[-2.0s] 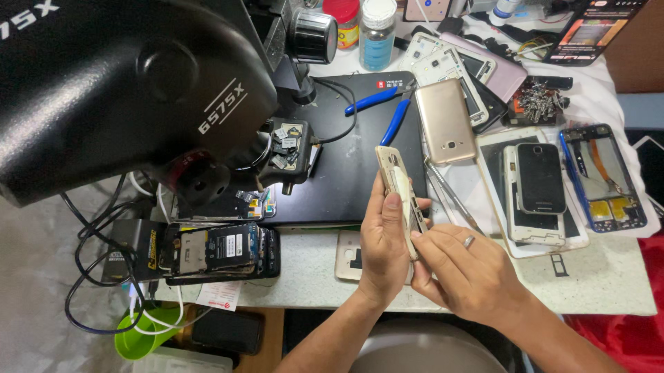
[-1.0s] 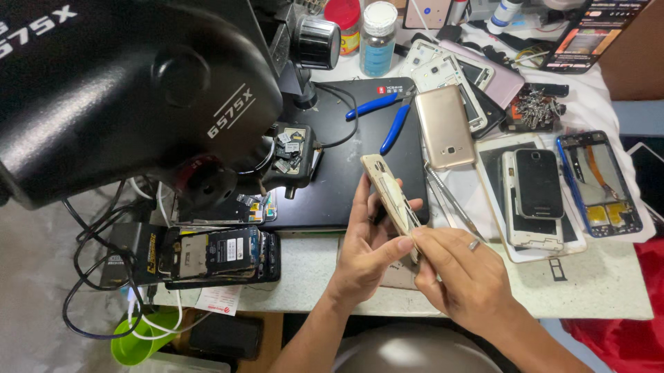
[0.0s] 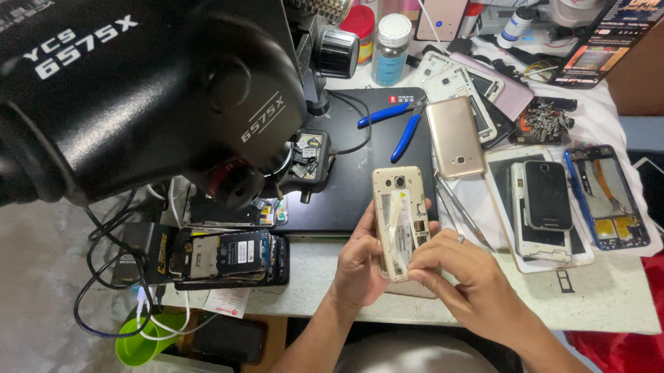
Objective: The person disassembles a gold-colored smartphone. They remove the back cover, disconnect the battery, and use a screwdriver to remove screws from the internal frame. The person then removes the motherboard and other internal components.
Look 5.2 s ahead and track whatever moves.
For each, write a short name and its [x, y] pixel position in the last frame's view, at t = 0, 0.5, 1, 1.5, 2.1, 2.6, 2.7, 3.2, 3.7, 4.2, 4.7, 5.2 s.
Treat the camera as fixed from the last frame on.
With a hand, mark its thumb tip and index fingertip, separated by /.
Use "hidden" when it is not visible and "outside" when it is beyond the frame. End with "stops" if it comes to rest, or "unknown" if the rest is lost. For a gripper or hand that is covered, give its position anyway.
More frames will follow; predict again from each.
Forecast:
gold smartphone body with green motherboard: [400, 222] [401, 224] [405, 228] [400, 233] [413, 235] [409, 222] [408, 222] [405, 222] stops
gold phone mid-frame with peeling label: [400, 222] [401, 224] [405, 228] [400, 233] [415, 235] [417, 224] [416, 225] [417, 224] [422, 225] [421, 224] [423, 224] [415, 221]
left hand: [380, 250]/[400, 186] [381, 246]/[405, 191] [383, 238]/[411, 201] [378, 234]/[414, 205] [399, 251]/[408, 199] [413, 257]/[408, 197] [415, 258]/[408, 198] [415, 260]/[407, 201] [420, 259]/[413, 201] [418, 259]/[413, 201] [420, 260]/[413, 204] [415, 252]/[404, 194]
right hand: [413, 277]/[414, 270] [412, 262]/[412, 237] [426, 223]/[446, 181] [416, 227]/[441, 187] [419, 226]/[432, 199] [424, 213]/[424, 181] [426, 212]/[425, 182] [428, 219]/[425, 184] [432, 219]/[428, 188] [433, 219]/[429, 185] [435, 216]/[430, 187] [422, 223]/[422, 186]

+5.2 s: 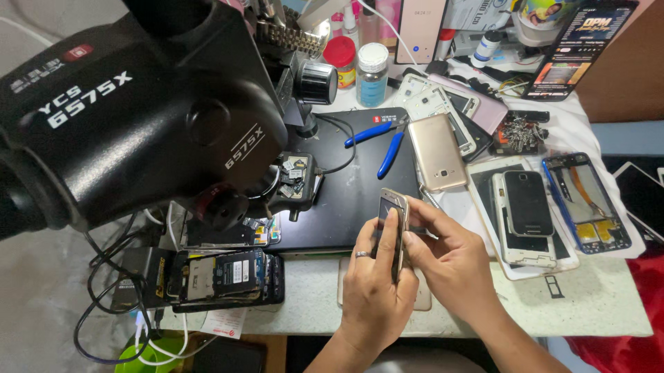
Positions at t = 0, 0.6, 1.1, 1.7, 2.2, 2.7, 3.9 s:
gold smartphone body with green motherboard: [391, 234] [392, 236] [391, 236] [391, 237] [392, 241] [395, 245] [390, 260]
gold phone mid-frame with peeling label: [400, 236] [403, 238] [404, 236] [403, 239] [407, 245] [413, 251] [390, 260]
left hand: [403, 266]/[388, 211] [405, 268]/[390, 212] [409, 265]/[391, 213] [400, 272]/[397, 219] [398, 276]/[398, 228] [403, 277]/[405, 232] [367, 262]/[391, 229]
right hand: [408, 238]/[406, 202] [410, 233]/[407, 198] [410, 233]/[412, 200] [417, 229]/[408, 201] [421, 236]/[413, 210] [428, 235]/[420, 217] [396, 330]/[399, 269]

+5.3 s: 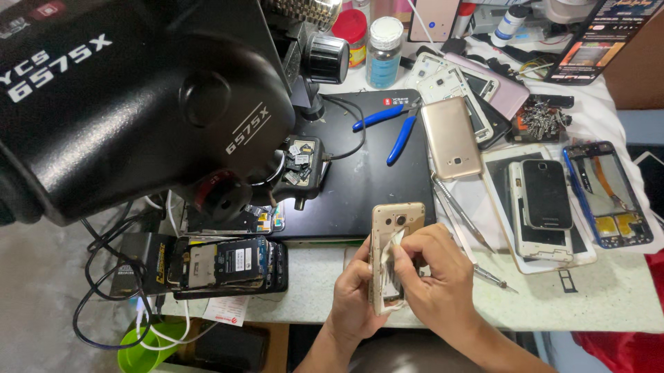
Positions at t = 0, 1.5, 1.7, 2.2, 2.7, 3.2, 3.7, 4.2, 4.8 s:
silver precision screwdriver with red cap: [480, 273] [464, 251] [463, 250] [461, 251] [458, 247] [461, 246] [461, 246] [462, 244] [470, 242]
left hand: [376, 270]/[393, 226] [380, 275]/[401, 225] [380, 273]/[402, 225] [382, 274]/[404, 227] [382, 272]/[395, 223] [386, 267]/[394, 220] [383, 267]/[391, 218] [383, 267]/[390, 218] [374, 265]/[383, 216]
right hand: [398, 247]/[402, 248] [459, 260]/[476, 237] [456, 259]/[471, 235] [454, 257]/[471, 239] [449, 259]/[451, 227] [459, 260]/[455, 230] [455, 252]/[455, 230] [458, 257]/[455, 226] [471, 256]/[469, 235]

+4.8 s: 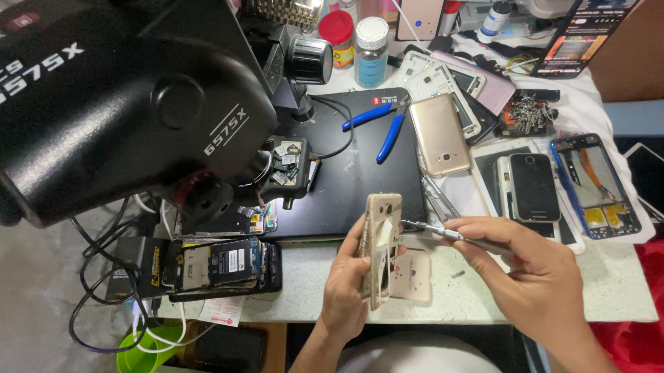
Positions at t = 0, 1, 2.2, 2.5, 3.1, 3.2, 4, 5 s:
gold smartphone body with green motherboard: [378, 251] [369, 264] [394, 264] stops
gold phone mid-frame with peeling label: [384, 251] [370, 264] [398, 266] [396, 264] stops
silver precision screwdriver with red cap: [461, 237] [474, 261] [485, 279] stops
left hand: [369, 263]/[377, 214] [353, 265]/[384, 245] [382, 282]/[401, 240] [376, 278]/[397, 248] [376, 271]/[402, 238] [378, 276]/[401, 236] [375, 273]/[394, 245] [377, 271]/[397, 248]
right hand: [464, 251]/[461, 230] [474, 269]/[473, 258] [404, 250]/[407, 265] [399, 257]/[403, 267] [406, 240]/[408, 233] [408, 242]/[411, 238] [411, 262]/[412, 244] [398, 271]/[402, 261]

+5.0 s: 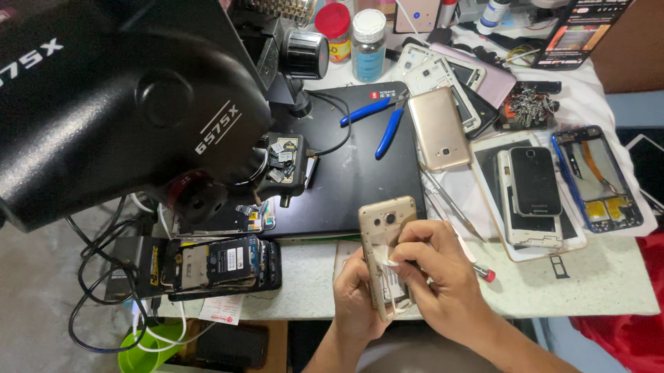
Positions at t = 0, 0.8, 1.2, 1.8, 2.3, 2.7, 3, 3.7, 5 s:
gold smartphone body with green motherboard: [390, 257] [391, 242] [377, 235] [382, 240] [380, 238] [384, 241] [390, 243] [390, 243] [398, 240]
gold phone mid-frame with peeling label: [392, 257] [395, 242] [378, 235] [383, 240] [382, 238] [386, 241] [391, 243] [391, 243] [389, 250]
left hand: [375, 266]/[395, 243] [374, 266]/[395, 236] [362, 247]/[381, 207] [367, 256]/[390, 209] [363, 251]/[381, 218] [364, 254]/[390, 220] [369, 252]/[394, 216] [372, 239]/[357, 192] [406, 267]/[370, 191]
right hand: [396, 267]/[399, 255] [402, 247]/[406, 242] [393, 255]/[411, 228] [405, 252]/[405, 225] [403, 263]/[400, 224] [413, 243]/[408, 225] [412, 245]/[409, 223] [415, 250]/[418, 224] [407, 273]/[401, 218]

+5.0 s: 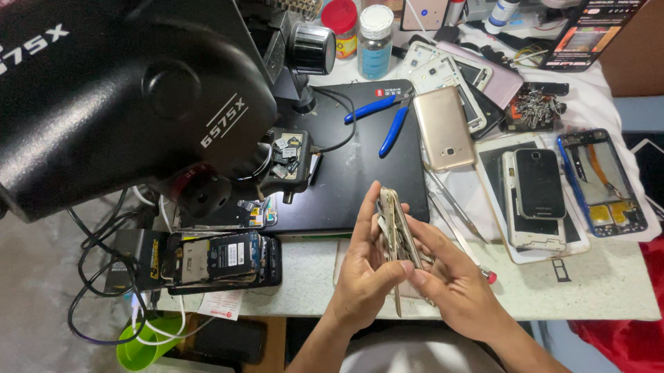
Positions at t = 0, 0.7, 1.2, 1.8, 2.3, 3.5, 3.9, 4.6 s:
gold smartphone body with green motherboard: [402, 238] [407, 234] [410, 226] [417, 226] [439, 218] [396, 188] stops
gold phone mid-frame with peeling label: [392, 249] [378, 244] [378, 219] [382, 214] [379, 217] [371, 231] [375, 231] [372, 224]
left hand: [409, 266]/[374, 188] [388, 257]/[354, 187] [404, 248]/[362, 189] [398, 233]/[380, 196] [382, 235]/[372, 200] [365, 245]/[362, 214] [371, 244]/[367, 213] [359, 227]/[365, 203]
right hand: [410, 272]/[405, 217] [418, 267]/[410, 217] [417, 257]/[420, 208] [414, 258]/[419, 212] [440, 243]/[430, 212] [405, 208]/[418, 178] [416, 215]/[418, 206] [414, 245]/[414, 245]

